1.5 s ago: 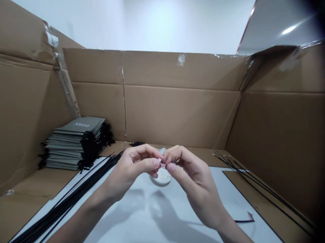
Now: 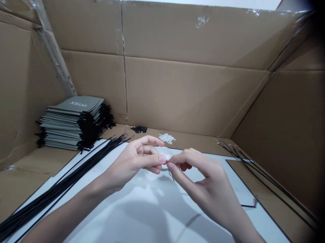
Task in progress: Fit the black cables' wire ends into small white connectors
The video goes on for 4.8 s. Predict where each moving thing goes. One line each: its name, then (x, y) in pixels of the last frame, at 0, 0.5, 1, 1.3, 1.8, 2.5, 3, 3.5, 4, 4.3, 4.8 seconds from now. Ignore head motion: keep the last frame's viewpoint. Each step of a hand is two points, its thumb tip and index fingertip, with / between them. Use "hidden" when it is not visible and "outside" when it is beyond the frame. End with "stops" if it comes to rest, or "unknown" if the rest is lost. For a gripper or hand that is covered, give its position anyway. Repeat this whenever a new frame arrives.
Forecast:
black cable with coloured wire ends: (204, 197) (201, 197) (201, 200) (202, 201) (205, 206) (203, 200) (199, 201) (200, 205) (203, 204) (203, 200) (204, 199)
small white connector: (165, 161) (166, 162) (166, 164) (167, 165) (170, 166) (164, 161) (166, 164) (167, 168) (168, 167) (167, 162) (170, 160)
left hand: (170, 157)/(165, 147) (171, 161)/(169, 140) (171, 163)/(166, 139) (172, 164)/(166, 142) (173, 168)/(170, 150) (167, 159)/(164, 147) (172, 162)/(164, 147) (173, 169)/(168, 150) (173, 164)/(168, 148) (172, 159)/(167, 146) (173, 163)/(177, 158)
right hand: (171, 164)/(169, 173) (171, 163)/(174, 177) (171, 168)/(175, 176) (174, 170)/(176, 179) (169, 171)/(178, 177) (171, 162)/(177, 156) (172, 166)/(178, 162) (176, 174)/(180, 169) (176, 170)/(184, 166) (174, 164)/(186, 168) (176, 165)/(199, 168)

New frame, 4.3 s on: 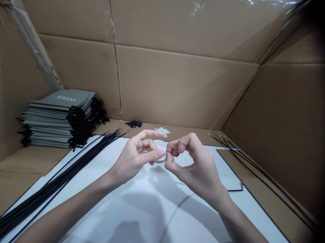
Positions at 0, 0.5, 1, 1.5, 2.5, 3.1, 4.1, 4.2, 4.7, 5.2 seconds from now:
black cable with coloured wire ends: (198, 187) (199, 186) (202, 184) (198, 182) (197, 182) (196, 180) (196, 181) (197, 182) (197, 182) (200, 183)
small white connector: (164, 154) (167, 152) (165, 153) (168, 156) (163, 158) (166, 159) (165, 158) (167, 162) (166, 159) (169, 159)
left hand: (168, 151)/(163, 138) (169, 154)/(173, 149) (167, 156)/(169, 150) (169, 157)/(175, 153) (167, 157)/(159, 147) (167, 158)/(151, 151) (168, 162)/(148, 153) (168, 162)/(149, 153) (168, 164)/(147, 153) (168, 160)/(147, 153)
right hand: (170, 156)/(182, 158) (172, 156)/(194, 158) (171, 158)/(187, 163) (176, 161)/(196, 179) (173, 161)/(184, 177) (175, 162)/(195, 181) (175, 160)/(199, 185) (175, 160)/(199, 185) (175, 161)/(205, 188) (176, 160)/(206, 188)

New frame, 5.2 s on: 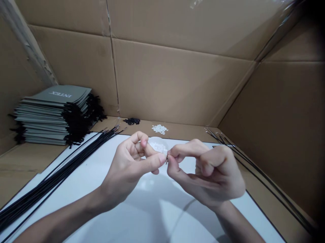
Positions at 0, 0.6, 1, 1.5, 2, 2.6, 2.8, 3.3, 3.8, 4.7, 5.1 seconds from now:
black cable with coloured wire ends: (196, 178) (197, 180) (201, 180) (201, 181) (201, 181) (199, 180) (197, 180) (191, 176) (198, 171) (194, 172) (188, 171)
small white connector: (166, 155) (164, 154) (170, 152) (171, 153) (170, 153) (168, 149) (167, 150) (158, 141) (157, 141) (165, 150) (161, 147)
left hand: (165, 156)/(144, 149) (166, 159)/(145, 147) (170, 158)/(162, 133) (173, 159)/(173, 147) (173, 159)/(172, 151) (172, 151)/(176, 148) (170, 152)/(173, 149) (160, 143)/(161, 140) (161, 142)/(163, 141) (168, 153)/(166, 150) (162, 149)/(162, 147)
right hand: (173, 156)/(202, 183) (173, 156)/(202, 176) (176, 157)/(213, 171) (177, 157)/(214, 168) (176, 158)/(215, 170) (175, 155)/(209, 165) (172, 156)/(206, 165) (198, 131)/(188, 136) (167, 148)/(160, 150) (175, 160)/(177, 161) (167, 153)/(166, 153)

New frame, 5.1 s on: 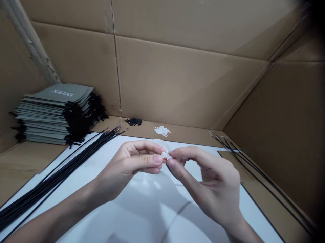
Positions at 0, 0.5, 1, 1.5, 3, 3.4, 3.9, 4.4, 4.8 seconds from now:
black cable with coloured wire ends: (196, 187) (192, 187) (190, 184) (193, 184) (196, 176) (194, 174) (188, 174) stops
small white connector: (164, 155) (161, 157) (160, 156) (163, 167) (165, 163) (166, 164) (164, 158) (164, 157) (164, 164)
left hand: (166, 158)/(166, 156) (161, 155)/(157, 148) (161, 155)/(156, 150) (163, 172)/(156, 148) (168, 161)/(161, 139) (166, 163)/(158, 143) (167, 159)/(169, 156) (157, 155)/(168, 164) (164, 161)/(168, 172)
right hand: (171, 162)/(171, 164) (168, 161)/(168, 171) (167, 158)/(163, 161) (172, 166)/(170, 176) (172, 161)/(171, 171) (172, 162)/(170, 171) (172, 161)/(170, 168) (171, 157)/(168, 164) (172, 162)/(168, 171)

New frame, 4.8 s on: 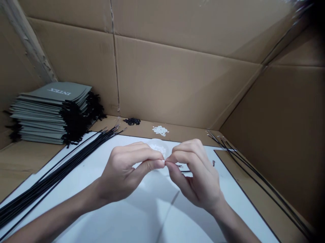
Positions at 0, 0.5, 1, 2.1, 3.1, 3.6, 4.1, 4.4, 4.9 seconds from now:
black cable with coloured wire ends: (188, 171) (189, 172) (186, 172) (185, 164) (185, 166) (185, 165) (185, 167) (183, 167) (188, 169)
small white connector: (164, 162) (164, 164) (162, 161) (164, 155) (165, 156) (165, 156) (164, 155) (163, 157) (167, 163)
left hand: (163, 159)/(167, 170) (164, 158)/(164, 173) (162, 158)/(162, 171) (161, 157)/(168, 157) (164, 161)/(164, 148) (165, 162)/(164, 149) (160, 153)/(164, 162) (160, 154)/(165, 163) (163, 157)/(168, 166)
right hand: (171, 160)/(167, 169) (169, 161)/(167, 170) (171, 162)/(166, 169) (173, 152)/(168, 161) (172, 158)/(169, 164) (172, 158)/(170, 165) (170, 154)/(168, 162) (172, 155)/(168, 164) (179, 157)/(173, 167)

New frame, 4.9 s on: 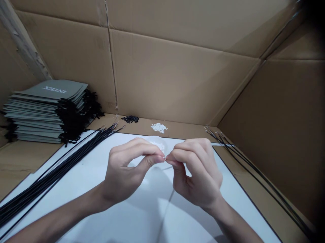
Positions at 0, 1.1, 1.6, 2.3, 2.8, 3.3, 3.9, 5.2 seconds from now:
black cable with coloured wire ends: (185, 164) (184, 163) (180, 163) (179, 170) (184, 171) (195, 176) (203, 184) (211, 208)
small white connector: (164, 158) (161, 159) (160, 156) (154, 153) (154, 147) (152, 146) (149, 142) (150, 143)
left hand: (160, 153)/(165, 161) (163, 154)/(163, 161) (162, 151)/(163, 160) (146, 150)/(156, 157) (149, 152)/(154, 154) (148, 147)/(149, 157) (143, 143)/(147, 150) (149, 140)/(151, 149)
right hand: (176, 153)/(169, 162) (172, 158)/(163, 166) (168, 157)/(164, 165) (157, 160)/(158, 160) (155, 160)/(155, 160) (153, 157)/(154, 159) (155, 156)/(155, 154) (153, 164)/(141, 162)

